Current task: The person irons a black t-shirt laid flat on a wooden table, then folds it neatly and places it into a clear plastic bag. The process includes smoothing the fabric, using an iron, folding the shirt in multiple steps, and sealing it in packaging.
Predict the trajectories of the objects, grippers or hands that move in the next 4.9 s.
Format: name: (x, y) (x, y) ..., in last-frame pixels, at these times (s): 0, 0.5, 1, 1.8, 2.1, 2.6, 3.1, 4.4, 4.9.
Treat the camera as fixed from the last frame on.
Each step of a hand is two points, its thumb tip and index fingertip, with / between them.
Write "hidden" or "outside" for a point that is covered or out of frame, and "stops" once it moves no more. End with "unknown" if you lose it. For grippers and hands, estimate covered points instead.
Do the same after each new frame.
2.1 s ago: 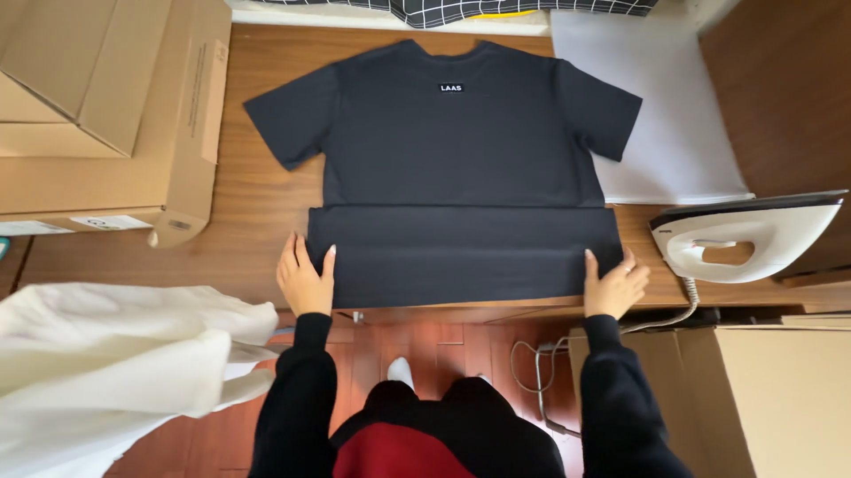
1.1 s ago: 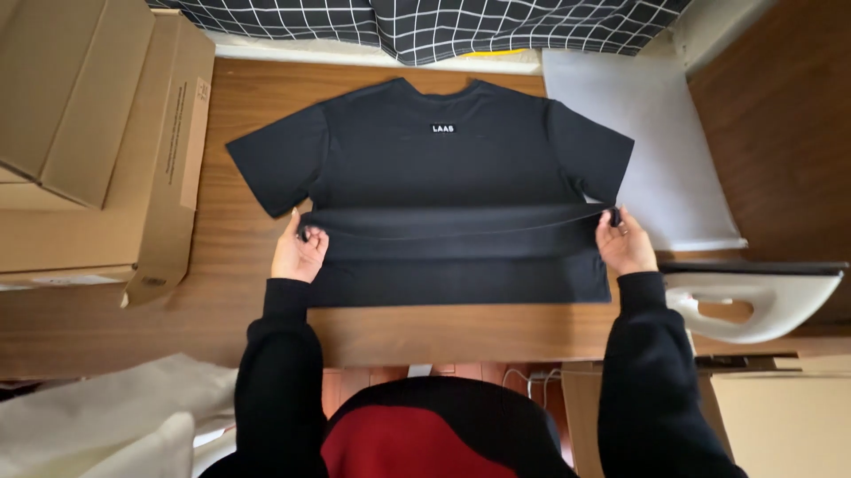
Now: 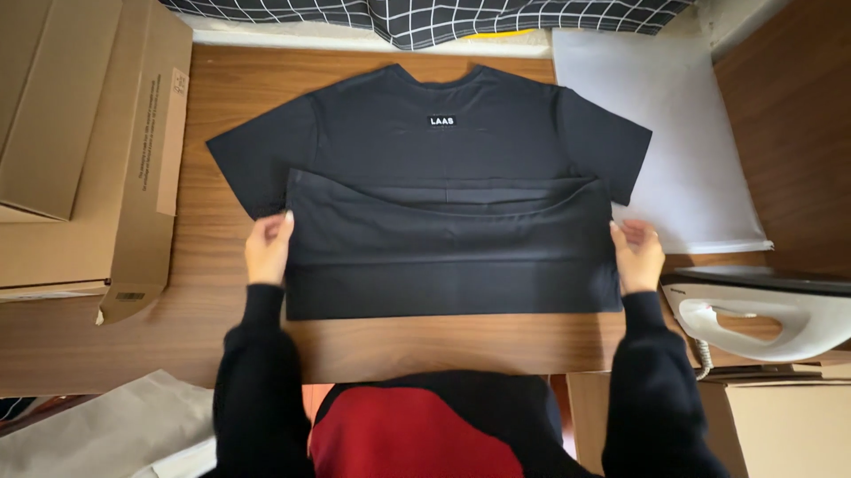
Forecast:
left hand: (290, 215)/(281, 220) (301, 290)/(293, 294) (287, 302)/(286, 312) (265, 280)/(271, 289) (289, 296)/(274, 301) (292, 219)/(282, 223) (283, 219)/(275, 222) (353, 210)/(356, 204) (342, 228)/(324, 203)
right hand: (613, 224)/(628, 224) (617, 271)/(628, 274) (634, 285)/(642, 287) (644, 273)/(652, 277) (623, 279)/(636, 283) (599, 218)/(616, 221) (599, 202)/(609, 207) (523, 197)/(524, 193) (564, 215)/(587, 194)

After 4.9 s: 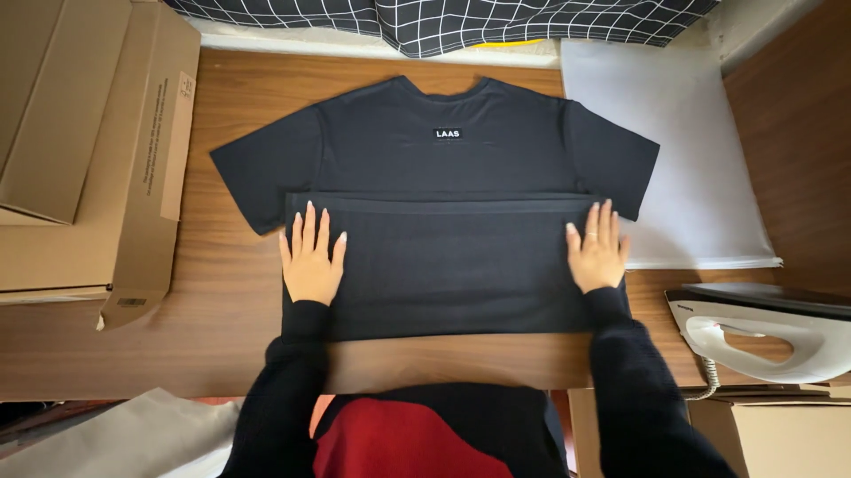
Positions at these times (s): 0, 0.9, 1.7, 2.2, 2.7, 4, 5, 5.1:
black t-shirt: (448, 208) (449, 209) (447, 209) (451, 209) (449, 210) (452, 205) (475, 206) (479, 206)
left hand: (344, 238)/(327, 212) (387, 274)/(368, 243) (486, 323)/(492, 286) (319, 282)/(292, 260) (366, 251)/(349, 225) (247, 154)/(229, 146) (354, 232)/(337, 224) (384, 234)/(368, 224)
right hand: (570, 229)/(593, 207) (542, 277)/(554, 248) (499, 266)/(511, 237) (505, 265)/(514, 241) (549, 241)/(571, 219) (447, 168)/(417, 173) (345, 126)/(375, 113) (384, 114)/(416, 102)

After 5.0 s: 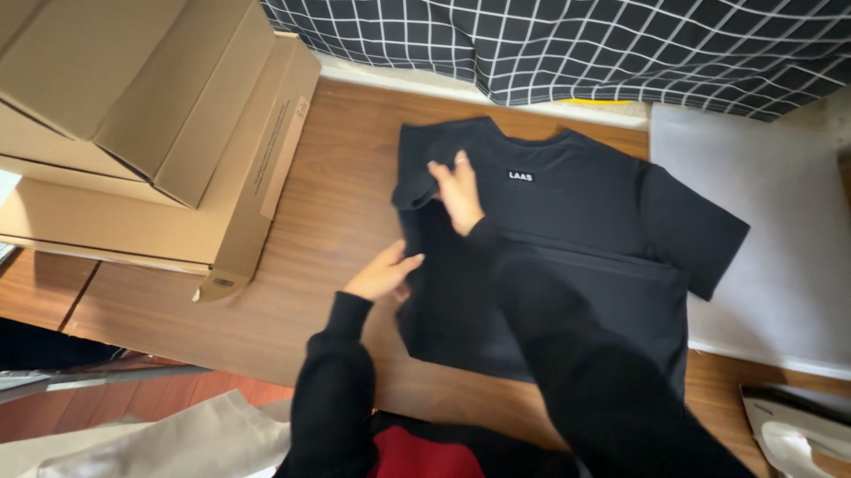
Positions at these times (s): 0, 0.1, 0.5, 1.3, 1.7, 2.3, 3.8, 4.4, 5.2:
black t-shirt: (539, 252) (542, 254) (551, 260) (557, 260) (556, 259) (539, 270) stops
left hand: (420, 257)/(404, 246) (446, 263)/(432, 250) (510, 304)/(484, 306) (448, 302)/(455, 274) (454, 250)/(449, 231) (439, 256)/(417, 235) (447, 186)/(443, 166) (551, 249)/(533, 218) (451, 225)/(440, 218)
right hand: (431, 160)/(458, 152) (468, 155)/(498, 147) (562, 224)/(581, 220) (462, 311)/(462, 277) (475, 306)/(477, 284) (509, 269)/(515, 249) (511, 223)/(531, 198) (569, 249)/(571, 237) (564, 251)/(564, 242)

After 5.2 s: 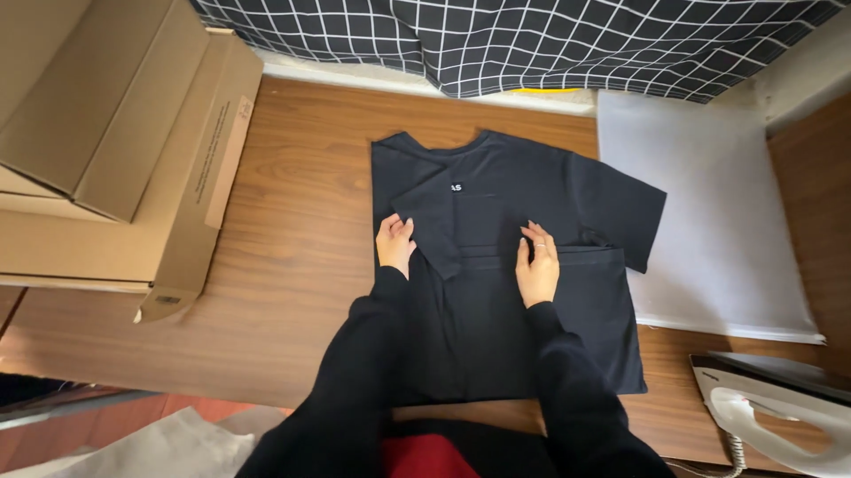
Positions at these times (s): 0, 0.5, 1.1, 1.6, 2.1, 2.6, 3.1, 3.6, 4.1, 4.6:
black t-shirt: (500, 263) (498, 262) (498, 264) (498, 262) (435, 231) (429, 229) (424, 229) (422, 225) (424, 230) (404, 236)
left hand: (412, 221)/(401, 214) (403, 231)/(381, 215) (452, 231)/(442, 211) (394, 264)/(380, 253) (317, 222)/(301, 214) (521, 283)/(507, 284) (517, 270)/(505, 268) (505, 260)/(499, 249) (494, 255)/(481, 234) (427, 272)/(412, 245)
right hand: (524, 240)/(523, 231) (522, 242)/(520, 233) (518, 244)/(518, 233) (517, 288)/(526, 256) (452, 257)/(462, 228) (527, 298)/(551, 290) (511, 291)/(520, 279) (581, 191)/(542, 198) (565, 160)/(537, 150) (437, 160)/(439, 172)

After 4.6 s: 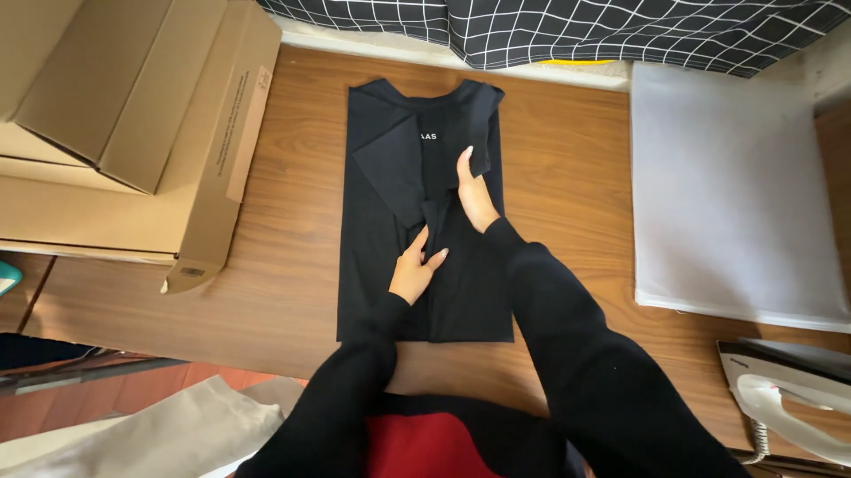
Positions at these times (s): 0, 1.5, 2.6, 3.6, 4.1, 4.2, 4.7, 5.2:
black t-shirt: (425, 212) (422, 211) (446, 237) (451, 239) (450, 232) (450, 233) (468, 231) (466, 228)
left hand: (447, 250)/(432, 222) (432, 238)/(420, 237) (426, 217)/(417, 231) (410, 224)/(400, 225) (350, 265)/(378, 233) (352, 273)/(386, 247) (404, 321)/(423, 283) (413, 280)/(417, 279)
right hand: (463, 132)/(462, 146) (431, 270)/(435, 235) (528, 237)/(542, 233) (533, 190)/(538, 163) (508, 314)/(490, 287) (517, 306)/(490, 294) (538, 316)/(519, 289) (537, 284)/(523, 273)

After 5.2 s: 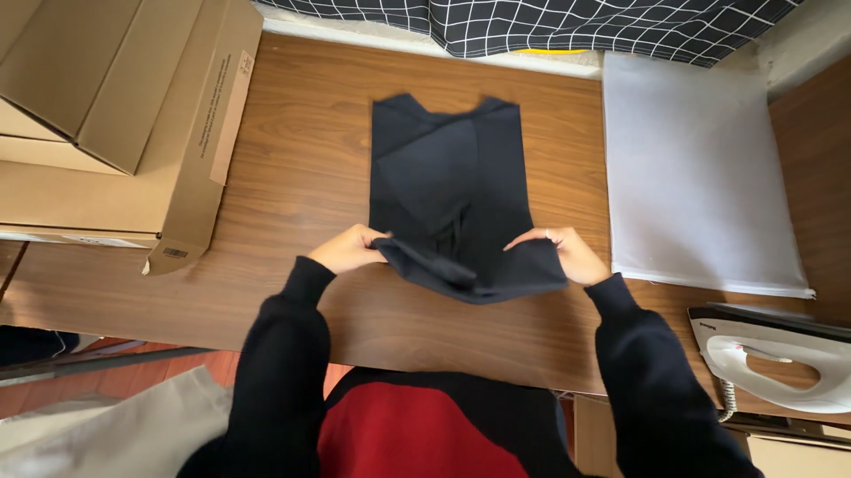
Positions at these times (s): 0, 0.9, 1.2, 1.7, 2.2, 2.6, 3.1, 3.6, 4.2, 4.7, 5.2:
black t-shirt: (452, 206) (451, 218) stops
left hand: (401, 258)/(405, 258) (392, 202)/(392, 194) (399, 170)/(387, 176) (395, 171)/(388, 171) (455, 207)/(456, 183) (383, 179)/(366, 167) (386, 165)/(376, 165) (361, 167)/(357, 169) (417, 174)/(411, 150) (458, 215)/(456, 192) (411, 218)/(408, 194)
right hand: (521, 256)/(508, 246) (520, 205)/(523, 205) (515, 184)/(519, 191) (532, 187)/(536, 187) (454, 219)/(455, 189) (521, 190)/(547, 170) (530, 166)/(534, 168) (532, 166)/(538, 168) (484, 178)/(495, 151) (454, 226)/(456, 197) (538, 243)/(535, 227)

